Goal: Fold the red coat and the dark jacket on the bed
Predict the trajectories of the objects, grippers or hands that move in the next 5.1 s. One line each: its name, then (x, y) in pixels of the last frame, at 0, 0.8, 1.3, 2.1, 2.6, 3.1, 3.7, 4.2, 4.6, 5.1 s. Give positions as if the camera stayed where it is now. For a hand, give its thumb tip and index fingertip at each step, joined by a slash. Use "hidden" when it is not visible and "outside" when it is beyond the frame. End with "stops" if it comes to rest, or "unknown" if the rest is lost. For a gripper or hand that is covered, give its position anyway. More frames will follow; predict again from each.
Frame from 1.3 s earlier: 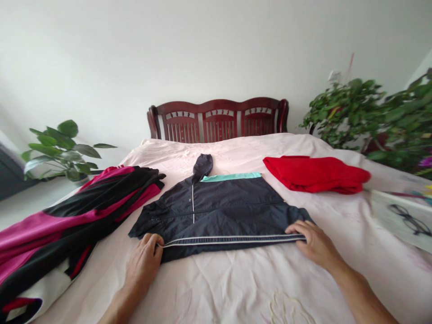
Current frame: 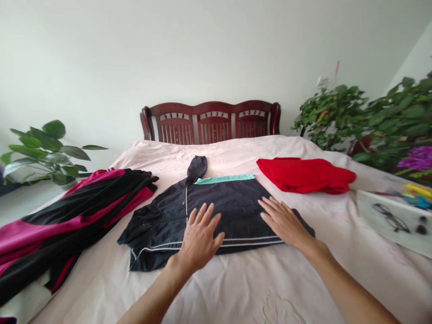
left hand: (221, 232)/(222, 214) (215, 243)/(218, 221) unknown
right hand: (264, 214)/(258, 201) (269, 219)/(268, 208) stops

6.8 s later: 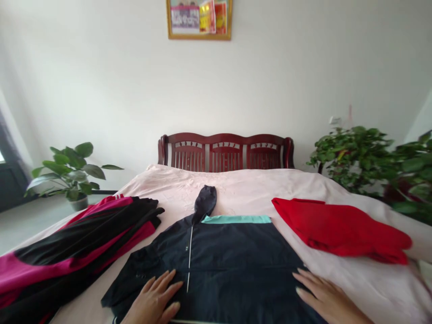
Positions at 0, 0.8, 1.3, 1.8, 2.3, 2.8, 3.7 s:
left hand: (177, 302)/(184, 283) (188, 224)/(188, 221) (184, 226)/(187, 223) (188, 243)/(188, 240) (181, 247)/(188, 241) (169, 246)/(177, 245) (190, 246)/(190, 249)
right hand: (298, 287)/(291, 273) (222, 220)/(220, 218) (254, 234)/(241, 230) (239, 226)/(234, 223) (209, 213)/(208, 211) (240, 235)/(236, 231) (260, 249)/(250, 250)

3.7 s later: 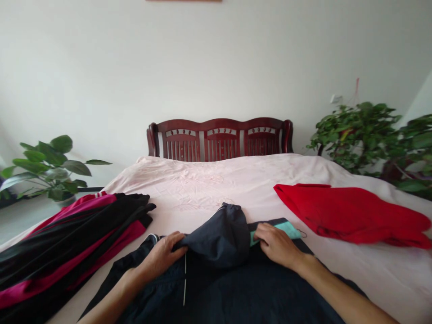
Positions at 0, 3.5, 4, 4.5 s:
dark navy jacket with white piping: (226, 279) (225, 280) (230, 285) (236, 285)
left hand: (186, 248)/(186, 250) (164, 260)/(160, 267) (164, 254)/(159, 231) (160, 244)/(158, 230)
right hand: (267, 244)/(255, 246) (295, 231)/(293, 226) unknown

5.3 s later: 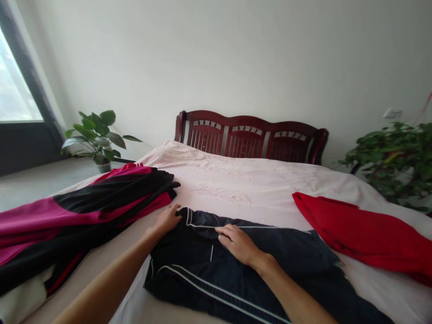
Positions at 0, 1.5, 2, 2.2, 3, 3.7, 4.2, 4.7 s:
left hand: (179, 216)/(182, 207) (223, 279)/(229, 257) (215, 283)/(215, 259) (200, 282)/(201, 258) (178, 266)/(183, 250) (176, 266)/(182, 251) stops
right hand: (221, 237)/(215, 231) (348, 295)/(343, 288) (347, 288)/(344, 280) (350, 287)/(345, 278) (350, 290)/(346, 280) (361, 284)/(352, 283) (329, 246)/(339, 255) (324, 256)/(330, 256)

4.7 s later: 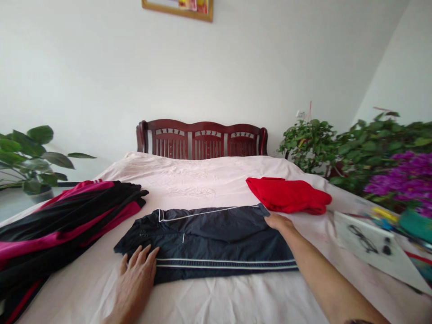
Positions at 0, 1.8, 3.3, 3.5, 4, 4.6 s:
dark navy jacket with white piping: (207, 241) (185, 244) (185, 244) (185, 243) (186, 247) (184, 248)
left hand: (151, 262)/(158, 248) (164, 219)/(179, 218) (166, 240)/(174, 230) (165, 238)/(173, 231) (176, 218)/(177, 216) (171, 215)/(173, 218)

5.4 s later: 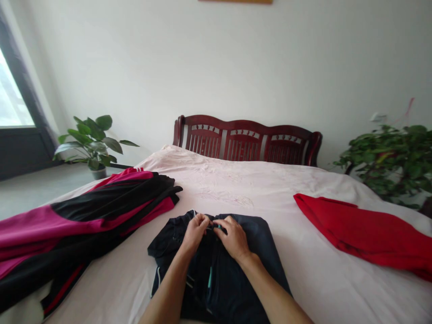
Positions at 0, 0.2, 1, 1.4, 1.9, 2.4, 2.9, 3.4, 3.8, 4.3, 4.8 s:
left hand: (212, 218)/(209, 223) (211, 218)/(208, 224) (220, 215)/(219, 219) (226, 228)/(228, 219) (225, 225)/(227, 223) (221, 224)/(219, 227) (220, 222)/(211, 230) (218, 225)/(219, 229) (222, 224)/(220, 226) (221, 224)/(220, 225) (218, 226)/(220, 226)
right hand: (217, 228)/(213, 221) (217, 228)/(214, 225) (221, 223)/(219, 223) (231, 218)/(227, 217) (233, 221)/(228, 222) (228, 222)/(224, 221) (217, 233)/(214, 234) (225, 221)/(221, 222) (223, 218)/(225, 220) (222, 221)/(218, 220) (222, 225)/(218, 223)

